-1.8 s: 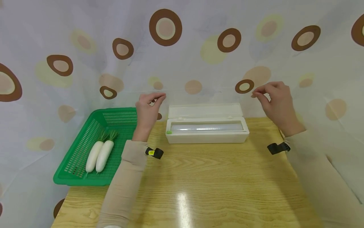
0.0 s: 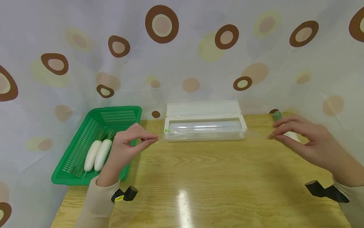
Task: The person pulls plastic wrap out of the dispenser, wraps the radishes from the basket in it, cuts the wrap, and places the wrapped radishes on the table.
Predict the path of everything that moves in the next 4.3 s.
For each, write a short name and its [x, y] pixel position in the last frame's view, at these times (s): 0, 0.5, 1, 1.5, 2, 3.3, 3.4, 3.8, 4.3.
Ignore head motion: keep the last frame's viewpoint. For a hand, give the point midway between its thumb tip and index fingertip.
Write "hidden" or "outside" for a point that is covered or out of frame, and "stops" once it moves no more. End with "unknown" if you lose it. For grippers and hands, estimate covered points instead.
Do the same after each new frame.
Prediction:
clear plastic wrap sheet: [210, 133] [210, 154] [211, 164] [210, 168] stops
left hand: [161, 140] [165, 172] [174, 195] [177, 202] [177, 201] [179, 201] [177, 203] [174, 194] [135, 124]
right hand: [277, 139] [270, 172] [262, 195] [256, 200] [252, 200] [249, 193] stops

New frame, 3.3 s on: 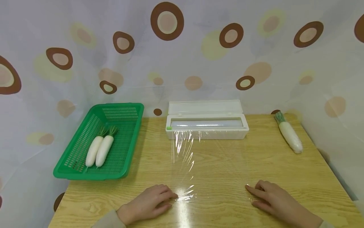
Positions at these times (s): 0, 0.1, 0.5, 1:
left hand: [179, 198] [178, 200] [175, 191] [137, 121]

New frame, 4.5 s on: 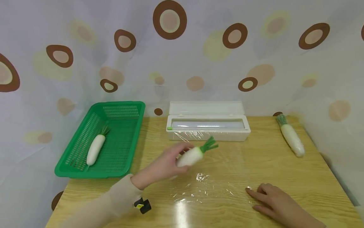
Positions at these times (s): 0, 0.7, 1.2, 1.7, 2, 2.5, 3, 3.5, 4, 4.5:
white radish with green top: [190, 158] [215, 177] [213, 179] [212, 176] stops
left hand: [196, 156] [223, 175] [221, 176] [214, 173] [205, 175] [183, 198] [182, 196] [179, 195] [179, 190] [180, 187]

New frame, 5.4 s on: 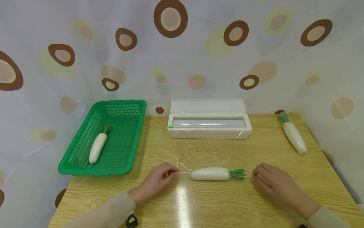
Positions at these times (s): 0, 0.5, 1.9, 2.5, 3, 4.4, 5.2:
white radish with green top: [212, 174] [212, 174] [212, 171] [211, 166] [212, 163] [211, 152] [211, 152]
clear plastic wrap sheet: [211, 158] [211, 159] [211, 155] [211, 153] [211, 151] [211, 145] [210, 145]
left hand: [182, 170] [182, 168] [207, 171] [204, 163] [205, 159] [201, 149] [199, 148]
right hand: [253, 174] [251, 172] [224, 173] [224, 166] [223, 162] [226, 150] [228, 149]

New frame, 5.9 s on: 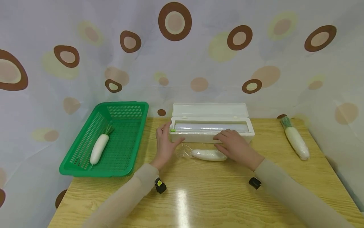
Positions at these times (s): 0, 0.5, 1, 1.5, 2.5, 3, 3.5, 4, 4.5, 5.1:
small green cutter slider: [172, 130] [172, 130] [172, 130] [173, 131] [196, 131] [234, 131] [246, 132] [249, 132] stops
right hand: [217, 142] [198, 133] [182, 130] [178, 131] [199, 131] [235, 132] [248, 133] [250, 132] stops

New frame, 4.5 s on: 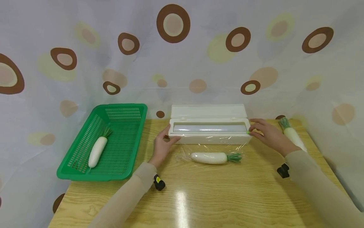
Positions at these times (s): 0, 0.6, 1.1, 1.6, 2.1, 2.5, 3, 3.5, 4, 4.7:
white radish with green top: [211, 158] [211, 158] [212, 158] [211, 156] [210, 157] [210, 165] [215, 181] [215, 180] [214, 175] [213, 167]
clear plastic wrap sheet: [211, 153] [211, 153] [212, 153] [211, 153] [210, 153] [212, 160] [213, 175] [214, 174] [213, 170] [213, 166]
left hand: [179, 130] [178, 129] [204, 153] [206, 155] [203, 152] [203, 159] [206, 176] [206, 176] [205, 170] [204, 164]
right hand: [252, 133] [250, 132] [228, 153] [224, 155] [221, 157] [222, 163] [227, 178] [228, 177] [228, 171] [227, 166]

